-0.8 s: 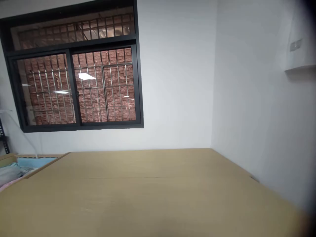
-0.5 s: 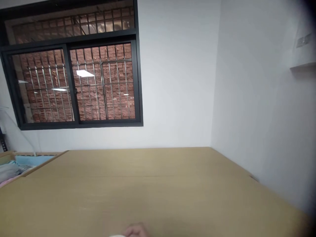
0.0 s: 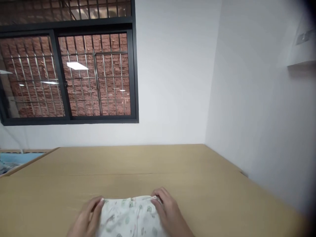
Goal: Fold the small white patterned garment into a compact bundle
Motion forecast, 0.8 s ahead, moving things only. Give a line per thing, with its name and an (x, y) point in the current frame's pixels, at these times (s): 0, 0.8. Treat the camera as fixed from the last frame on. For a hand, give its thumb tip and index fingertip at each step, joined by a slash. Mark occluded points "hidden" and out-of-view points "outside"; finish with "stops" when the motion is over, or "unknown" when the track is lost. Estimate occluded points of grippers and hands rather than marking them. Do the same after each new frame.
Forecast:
small white patterned baby pants: (130, 220) (140, 188)
right hand: (155, 199)/(151, 202) (155, 172)/(151, 170)

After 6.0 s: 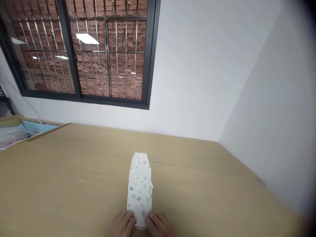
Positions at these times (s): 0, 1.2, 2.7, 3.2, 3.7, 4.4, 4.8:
small white patterned baby pants: (140, 191) (139, 196) (142, 187) (142, 183) (144, 176) (142, 184) (141, 183)
left hand: (131, 220)/(135, 223) (129, 222)/(133, 212) unknown
right hand: (150, 223)/(145, 220) (150, 209)/(146, 205) (138, 178)/(135, 166) (148, 189)/(146, 184) (153, 187)/(149, 184) (152, 178)/(151, 175) (143, 184)/(143, 171)

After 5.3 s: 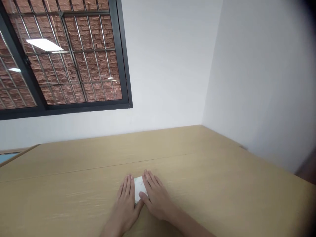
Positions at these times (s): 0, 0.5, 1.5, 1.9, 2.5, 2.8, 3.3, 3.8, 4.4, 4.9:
left hand: (141, 195)/(133, 178) (139, 199)/(142, 181) (137, 191)/(138, 185) (137, 194)/(138, 184) (138, 198)/(139, 183) (138, 199)/(139, 183) (138, 202)/(139, 184) (136, 204)/(139, 186) (136, 200)/(139, 185) (135, 196)/(140, 187)
right hand: (141, 193)/(141, 175) (144, 201)/(141, 180) (146, 204)/(144, 180) (146, 204)/(144, 179) unknown

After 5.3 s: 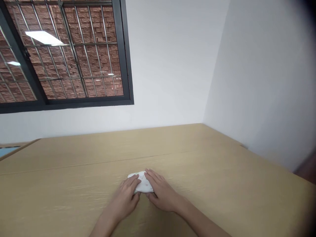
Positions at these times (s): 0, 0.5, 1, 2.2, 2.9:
small white patterned baby pants: (142, 182) (142, 182) (143, 180) (144, 190) (145, 192)
left hand: (136, 192)/(141, 183) (137, 190)/(142, 183) (134, 181)/(140, 177) (136, 181)/(139, 179) (139, 180)/(140, 181)
right hand: (150, 193)/(144, 175) (149, 193)/(144, 175) (151, 187)/(145, 175) stops

